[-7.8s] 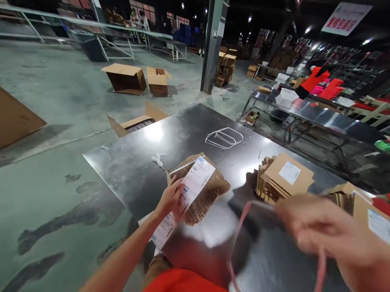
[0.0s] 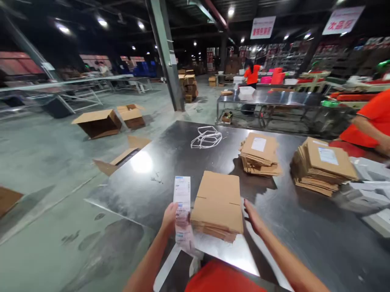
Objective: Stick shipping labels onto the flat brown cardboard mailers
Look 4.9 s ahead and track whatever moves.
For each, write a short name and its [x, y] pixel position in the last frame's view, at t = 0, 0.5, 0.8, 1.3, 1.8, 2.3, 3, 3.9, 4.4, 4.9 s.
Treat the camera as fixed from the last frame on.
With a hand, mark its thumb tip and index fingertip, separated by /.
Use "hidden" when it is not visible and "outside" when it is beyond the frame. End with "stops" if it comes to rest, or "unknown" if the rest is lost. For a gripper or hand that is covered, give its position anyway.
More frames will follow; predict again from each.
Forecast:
strip of shipping labels: [183, 211] [198, 280] [208, 274] [204, 248] [224, 240] [219, 219] hidden [219, 230] [207, 228] [216, 237]
stack of flat brown mailers: [218, 208] [218, 208] [218, 208] [218, 208] [218, 208] [218, 208] [218, 208] [218, 208] [218, 208] [226, 197]
flat brown cardboard mailer: [218, 201] [218, 201] [218, 201] [218, 201] [218, 201] [218, 201] [218, 201] [224, 193] [246, 160] [264, 147]
white shipping label: hidden hidden hidden hidden [224, 237] [220, 189] [219, 189] [225, 191] [245, 156] [264, 145]
white shipping label: hidden hidden hidden hidden hidden [219, 232] hidden [222, 227] [207, 225] [216, 233]
left hand: [178, 204]/[177, 207] outside/[175, 282] [216, 264]/[217, 258] [185, 241]/[181, 249] [220, 231]/[212, 245] [222, 232]/[219, 235] unknown
right hand: [250, 195]/[244, 193] [199, 264]/[204, 268] [207, 272]/[208, 276] [198, 246]/[198, 252] [223, 227]/[224, 230] [221, 185]/[222, 176] [217, 185]/[215, 179] [243, 211]/[246, 209] [265, 175]/[263, 170] [242, 188]/[243, 174]

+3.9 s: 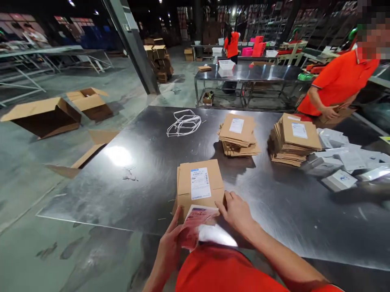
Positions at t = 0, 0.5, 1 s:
strip of shipping labels: [196, 225] [181, 227] [192, 234]
flat brown cardboard mailer: [200, 185] [219, 149] [239, 131]
white shipping label: [200, 183] [218, 145] [238, 129]
white shipping label: [199, 221] [181, 224] [192, 230]
left hand: [187, 226]/[192, 223] [181, 232]/[183, 230] [190, 243]/[193, 239]
right hand: [219, 200]/[223, 197] [239, 163]/[238, 157] [218, 178]/[219, 162]

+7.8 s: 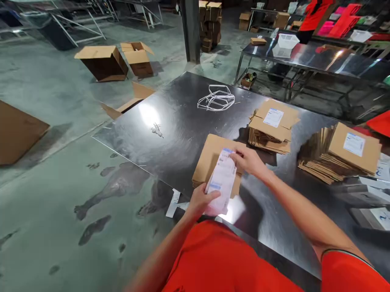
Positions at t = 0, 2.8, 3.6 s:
strip of shipping labels: [220, 185] [210, 189] [223, 191]
flat brown cardboard mailer: [218, 165] [276, 114] [277, 118]
white shipping label: [224, 167] [275, 110] [277, 116]
white shipping label: [215, 200] [211, 179] [224, 186]
left hand: [219, 193]/[215, 192] [211, 190]/[209, 192] [220, 186]/[215, 194]
right hand: [229, 158]/[232, 161] [289, 122]/[297, 117] [228, 170]/[229, 173]

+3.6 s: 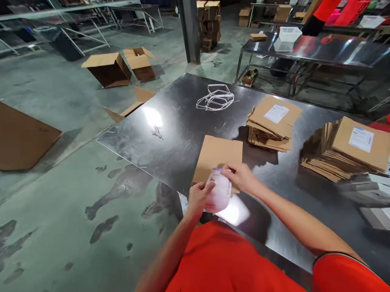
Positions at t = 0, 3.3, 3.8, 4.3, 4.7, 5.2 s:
strip of shipping labels: [218, 191] [213, 180] [213, 180] stops
flat brown cardboard mailer: [219, 162] hidden [344, 100] [304, 106] [275, 110] [274, 111]
white shipping label: [219, 187] hidden [340, 98] [303, 103] [276, 106] [275, 107]
left hand: [215, 186]/[210, 195] [210, 180]/[209, 185] [211, 181]/[209, 184] [212, 180]/[211, 182] stops

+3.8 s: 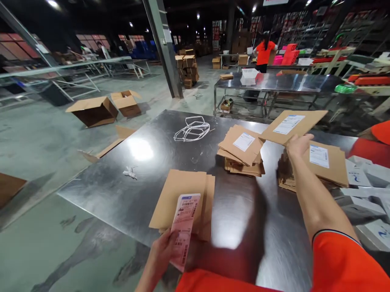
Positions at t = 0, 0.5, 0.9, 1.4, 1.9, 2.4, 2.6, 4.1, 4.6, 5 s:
strip of shipping labels: [183, 229] [184, 230] [186, 229] [185, 232] [175, 262] [179, 237] [177, 228] [180, 262] [191, 249] [190, 247]
flat brown cardboard mailer: [291, 127] [261, 135] [239, 141] [238, 141] [242, 140] [242, 140] [242, 140] [242, 140] [242, 140] hidden
flat brown cardboard mailer: [180, 200] [180, 200] [180, 200] [180, 200] [180, 200] [180, 200] [180, 200] [195, 205] [213, 182] [226, 165]
white shipping label: [289, 124] [261, 131] [239, 137] [239, 137] [243, 137] [243, 137] [243, 137] [243, 137] [243, 137] hidden
white shipping label: [186, 213] [187, 213] [189, 213] [188, 213] [182, 241] [184, 211] [183, 193] [193, 197] [211, 177] [224, 162]
left hand: [178, 231]/[180, 234] [179, 231]/[182, 230] [179, 231]/[183, 232] [178, 231]/[183, 233] [168, 280]/[176, 249] [175, 242]/[174, 250] [172, 243]/[174, 245] [176, 261]/[178, 269] [192, 254]/[195, 248] [189, 256]/[191, 252]

